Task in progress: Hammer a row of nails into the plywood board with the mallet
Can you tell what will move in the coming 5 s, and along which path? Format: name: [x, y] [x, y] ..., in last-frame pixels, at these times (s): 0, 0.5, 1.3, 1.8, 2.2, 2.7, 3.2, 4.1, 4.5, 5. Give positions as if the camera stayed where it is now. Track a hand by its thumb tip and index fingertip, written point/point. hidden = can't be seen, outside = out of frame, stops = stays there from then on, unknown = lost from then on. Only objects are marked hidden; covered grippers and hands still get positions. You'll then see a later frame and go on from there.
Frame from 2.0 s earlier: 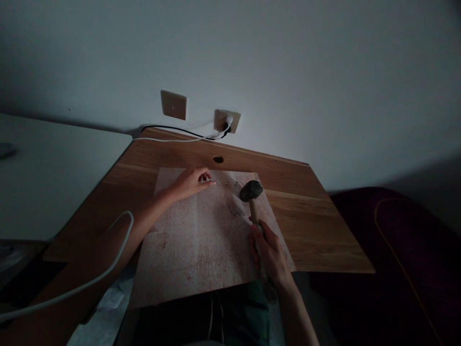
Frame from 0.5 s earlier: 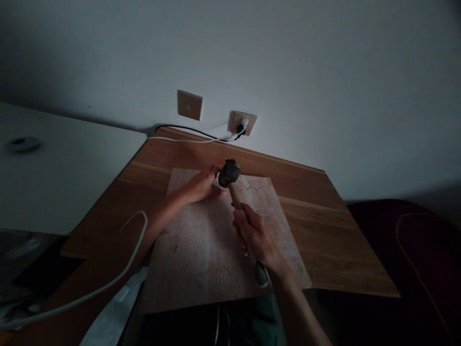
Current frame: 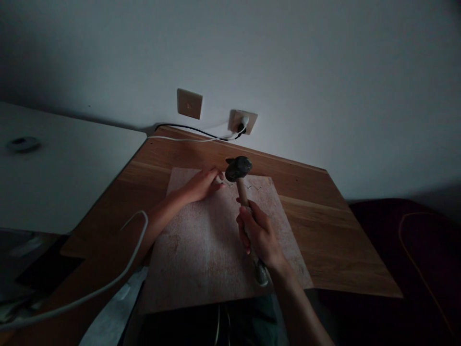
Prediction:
mallet with dark head and wooden handle: [245, 206] [237, 210] [238, 207] [264, 224] [274, 236] stops
left hand: [223, 186]/[222, 182] [223, 190]/[225, 174] [223, 190]/[226, 175] [225, 189]/[226, 179] [236, 205]/[244, 209] [237, 204]/[244, 208] [209, 179]/[209, 178] [214, 184]/[215, 185] stops
right hand: [238, 206]/[234, 204] [232, 210]/[229, 212] [232, 211]/[229, 212] [257, 225]/[252, 225] [269, 235]/[264, 238] [270, 235]/[264, 237] [270, 235]/[263, 232] [270, 235]/[264, 234] stops

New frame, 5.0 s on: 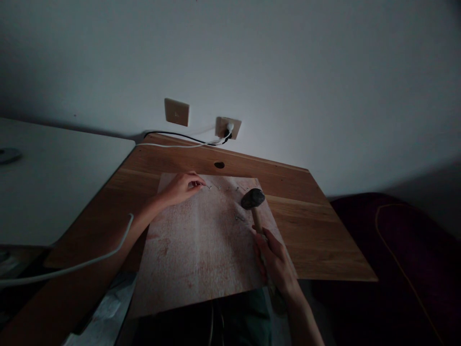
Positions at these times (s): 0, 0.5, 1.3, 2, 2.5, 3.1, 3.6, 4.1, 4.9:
mallet with dark head and wooden handle: [259, 233] [259, 231] [217, 209] [220, 208] [217, 211] [216, 212] [241, 224] [266, 239] [268, 241]
left hand: [202, 186]/[205, 187] [202, 186]/[203, 189] [203, 193]/[203, 179] [202, 189]/[202, 187] [204, 191]/[203, 183] [204, 193]/[204, 179] [205, 194]/[205, 176] [234, 219]/[235, 224] [194, 186]/[202, 185]
right hand: [255, 233]/[251, 235] [254, 230]/[251, 232] [210, 210]/[209, 210] [212, 208]/[210, 208] [210, 212]/[209, 210] [210, 212]/[208, 210] [234, 224]/[232, 224] [264, 238]/[257, 237] [265, 240]/[259, 235]

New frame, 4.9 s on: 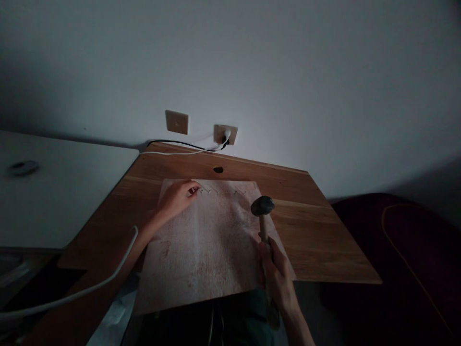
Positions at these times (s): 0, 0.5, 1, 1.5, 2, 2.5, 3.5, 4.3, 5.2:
mallet with dark head and wooden handle: [265, 242] [264, 243] [264, 242] [264, 241] [222, 214] [208, 211] [210, 216] [262, 244] [276, 232]
left hand: [194, 191]/[201, 189] [191, 192]/[197, 190] [193, 193]/[197, 192] [193, 191]/[195, 192] [194, 192]/[193, 193] [194, 196]/[192, 180] [195, 195]/[193, 176] [241, 226]/[242, 230] [182, 191]/[185, 192]
right hand: [261, 241]/[257, 237] [259, 240]/[255, 239] [258, 240]/[255, 241] [260, 240]/[256, 238] [215, 216]/[215, 218] [199, 212]/[200, 214] [204, 218]/[203, 220] [254, 252]/[257, 238] [275, 247]/[257, 240]

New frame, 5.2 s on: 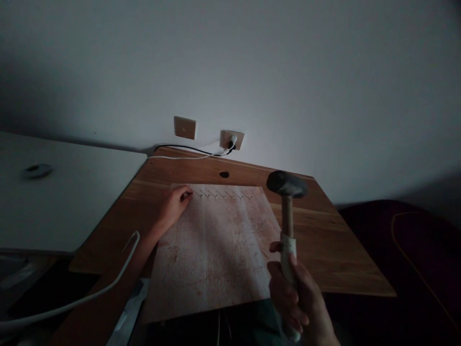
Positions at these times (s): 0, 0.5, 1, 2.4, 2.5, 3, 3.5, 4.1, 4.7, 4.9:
mallet with dark head and wooden handle: [288, 240] [240, 239] [235, 244] [222, 214] [222, 214] [217, 217] [252, 249] [339, 239] stops
left hand: [189, 195]/[192, 197] [189, 197]/[192, 199] [194, 197]/[194, 194] [193, 198]/[192, 197] [192, 197]/[193, 198] [196, 202]/[191, 185] [197, 199]/[190, 187] [190, 203]/[185, 195] [184, 239]/[181, 218] [185, 239]/[182, 218]
right hand: [288, 255]/[267, 248] [234, 259]/[237, 254] [228, 262]/[229, 260] [207, 230]/[213, 231] [207, 230]/[214, 232] [205, 234]/[210, 233] [249, 258]/[239, 254] [244, 271]/[246, 243] [283, 273]/[282, 252] [286, 274]/[282, 253]

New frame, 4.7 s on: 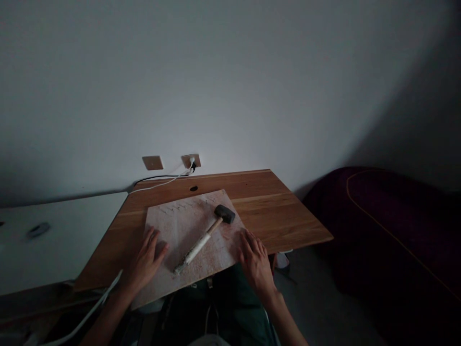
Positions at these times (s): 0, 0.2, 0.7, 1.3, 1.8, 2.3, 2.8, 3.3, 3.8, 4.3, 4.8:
plywood board: [191, 240] [190, 240] [221, 229] [261, 212] [266, 210] stops
left hand: [164, 246]/[160, 232] [164, 246]/[161, 232] [199, 234]/[194, 222] [247, 217]/[240, 205] [205, 195]/[204, 189] [181, 196]/[178, 200] [172, 187]/[184, 191] [174, 187]/[189, 193] [165, 186]/[183, 189] stops
right hand: [242, 249]/[239, 234] [243, 249]/[239, 234] [275, 243]/[269, 229] [314, 226]/[309, 217] [233, 218]/[227, 216] [184, 201]/[182, 203] [196, 193]/[193, 194] [201, 191]/[193, 193] stops

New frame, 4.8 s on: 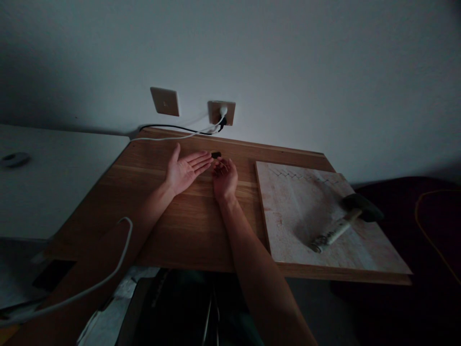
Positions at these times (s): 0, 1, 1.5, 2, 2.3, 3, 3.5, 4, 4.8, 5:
left hand: [179, 141]/[206, 154] [188, 144]/[209, 159] [189, 145]/[209, 159] [190, 145]/[210, 159] [190, 145]/[210, 160] [191, 145]/[208, 161] stops
right hand: [229, 159]/[219, 160] [221, 158]/[211, 160] [221, 158]/[211, 161] [220, 158]/[211, 160] [221, 158]/[211, 161] [220, 157]/[212, 166] stops

